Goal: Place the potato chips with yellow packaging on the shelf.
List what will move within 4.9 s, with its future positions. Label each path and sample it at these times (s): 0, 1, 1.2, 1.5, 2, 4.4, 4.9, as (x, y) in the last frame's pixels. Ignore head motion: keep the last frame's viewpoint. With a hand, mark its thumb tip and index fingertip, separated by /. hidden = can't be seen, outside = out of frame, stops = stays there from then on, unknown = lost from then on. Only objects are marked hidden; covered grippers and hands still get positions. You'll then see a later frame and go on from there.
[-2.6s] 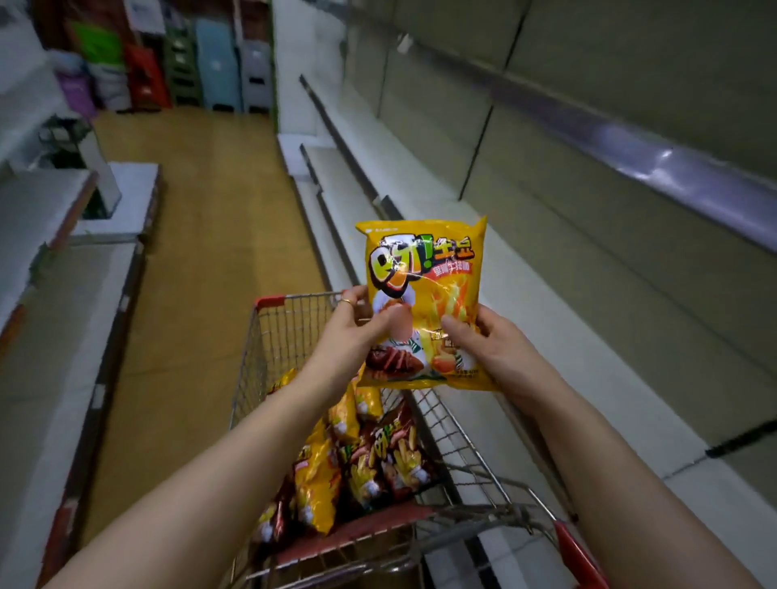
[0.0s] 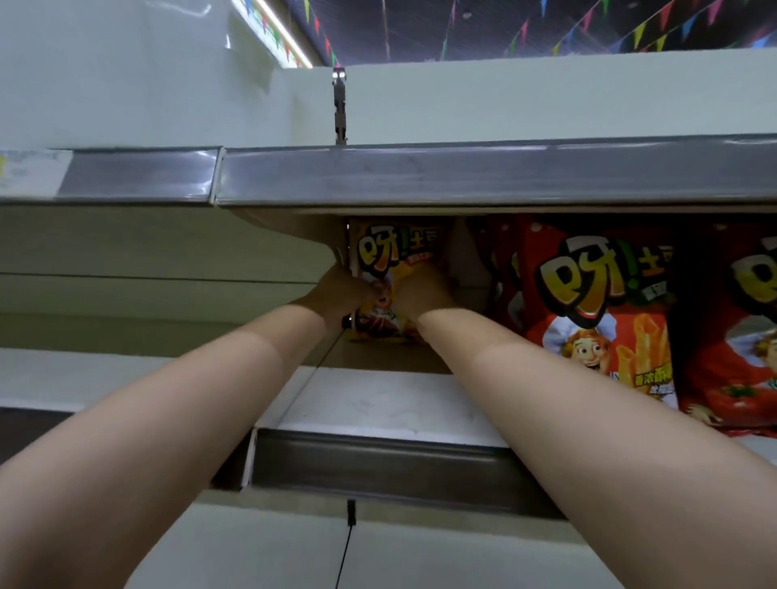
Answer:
yellow potato chip bag: outside outside outside outside outside (402, 330) (394, 296)

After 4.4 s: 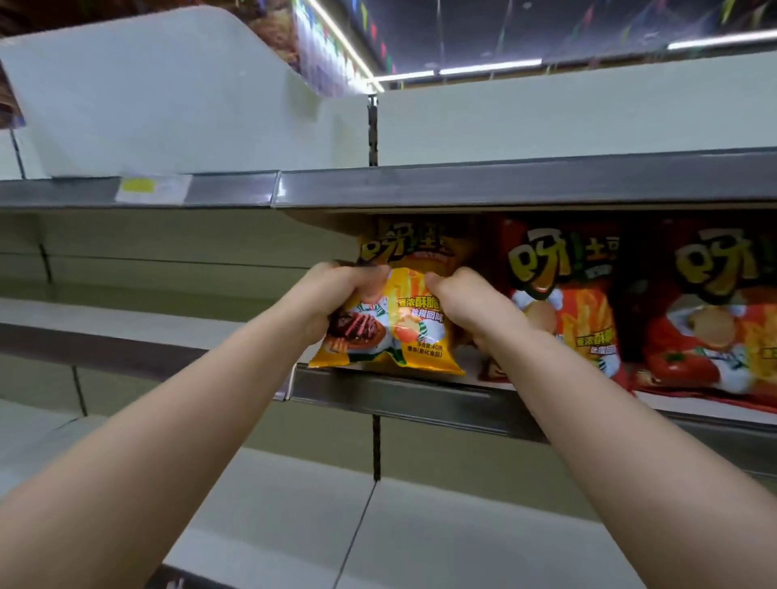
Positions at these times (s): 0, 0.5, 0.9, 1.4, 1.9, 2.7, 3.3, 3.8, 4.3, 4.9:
yellow potato chip bag: (398, 298) (404, 278) (407, 275) (398, 281) stops
left hand: (392, 274)/(374, 285) (393, 275)/(378, 253) (398, 269)/(367, 250) (249, 376)/(227, 351) outside outside outside outside outside outside
right hand: (429, 276)/(432, 285) (430, 282)/(439, 265) (430, 287)/(429, 281) (261, 341)/(260, 306) outside outside outside outside outside outside

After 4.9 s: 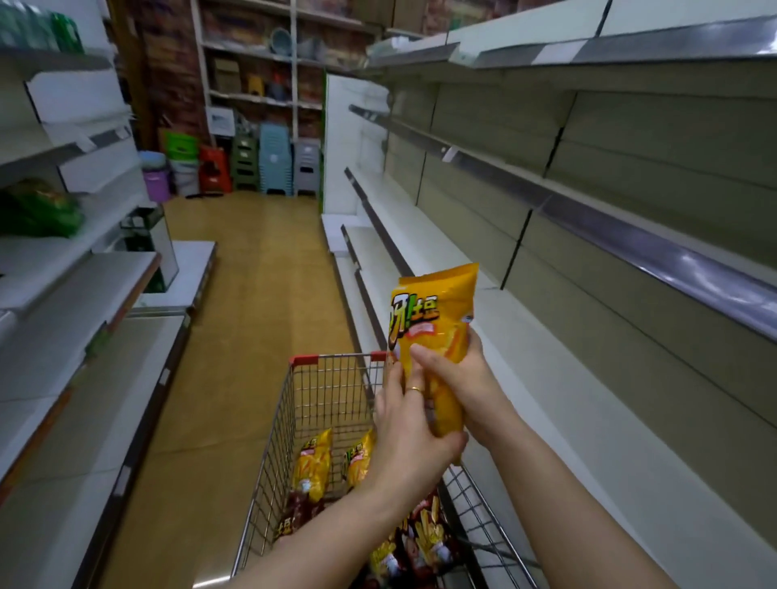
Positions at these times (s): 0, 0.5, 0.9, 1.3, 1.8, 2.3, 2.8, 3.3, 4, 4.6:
yellow potato chip bag: (431, 340) (517, 367) outside hidden hidden hidden hidden hidden hidden hidden
left hand: (463, 416)/(430, 352) (506, 350)/(486, 349) outside unknown
right hand: (413, 351)/(439, 322) (556, 367)/(539, 347) unknown

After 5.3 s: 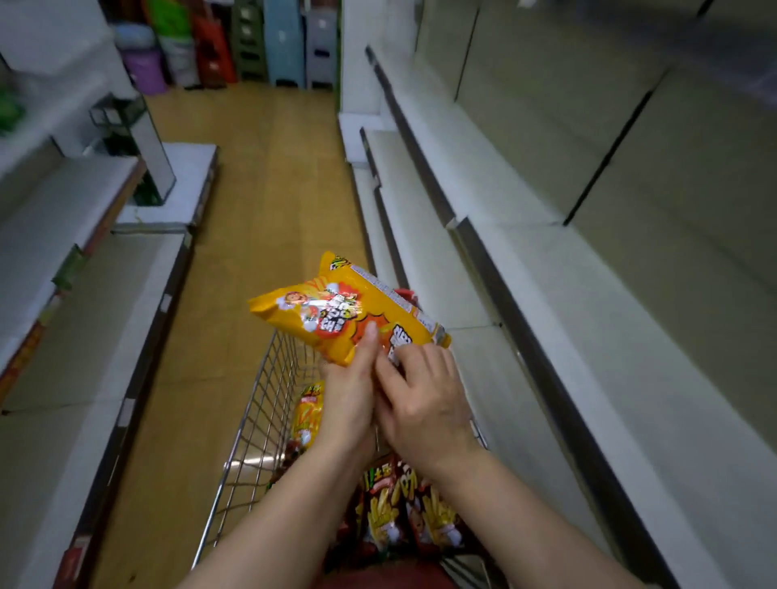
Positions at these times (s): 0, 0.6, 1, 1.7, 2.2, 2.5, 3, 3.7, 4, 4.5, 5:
yellow potato chip bag: (308, 415) (308, 415) (308, 415) (308, 415) (308, 415) (308, 415) (308, 415) (308, 415) (308, 415) (308, 415) (314, 401)
left hand: (380, 319)/(373, 329) outside/(661, 158) unknown

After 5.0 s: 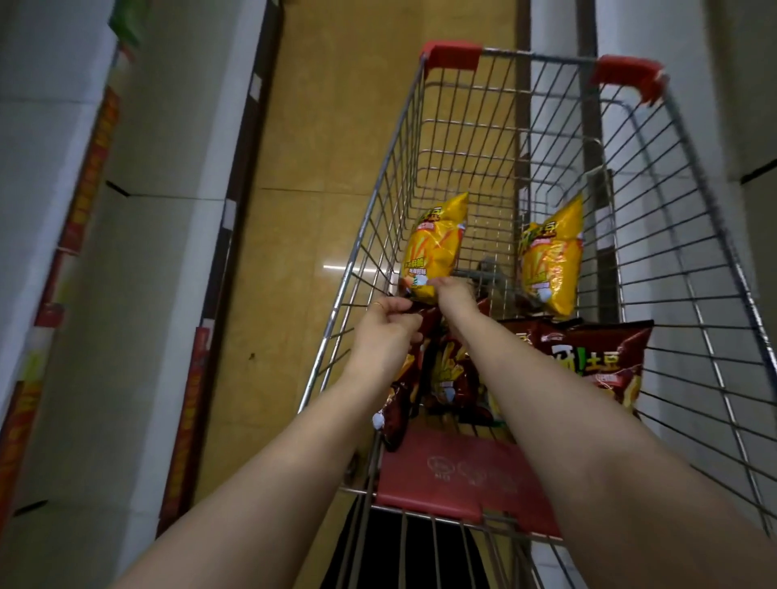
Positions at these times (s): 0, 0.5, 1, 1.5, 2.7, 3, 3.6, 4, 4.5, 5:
yellow potato chip bag: (433, 249) (549, 203) hidden hidden hidden hidden hidden hidden hidden hidden
left hand: (417, 316)/(414, 304) (537, 283)/(446, 249) unknown
right hand: (434, 278)/(427, 281) (611, 282)/(600, 285) unknown

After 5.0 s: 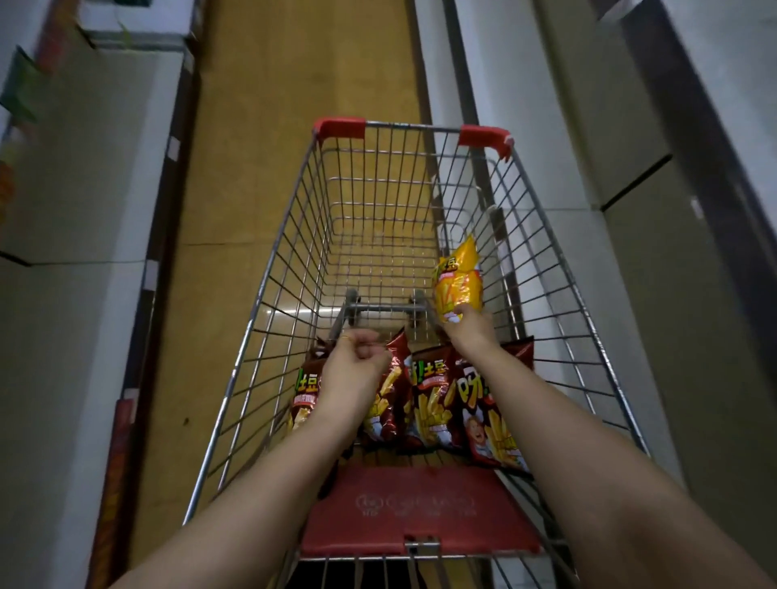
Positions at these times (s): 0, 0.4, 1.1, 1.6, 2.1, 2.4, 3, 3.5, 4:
left hand: (384, 354)/(381, 339) (377, 364)/(375, 353) (352, 243)/(390, 273) unknown
right hand: (445, 319)/(455, 311) (463, 324)/(469, 313) (519, 397)/(506, 411) unknown

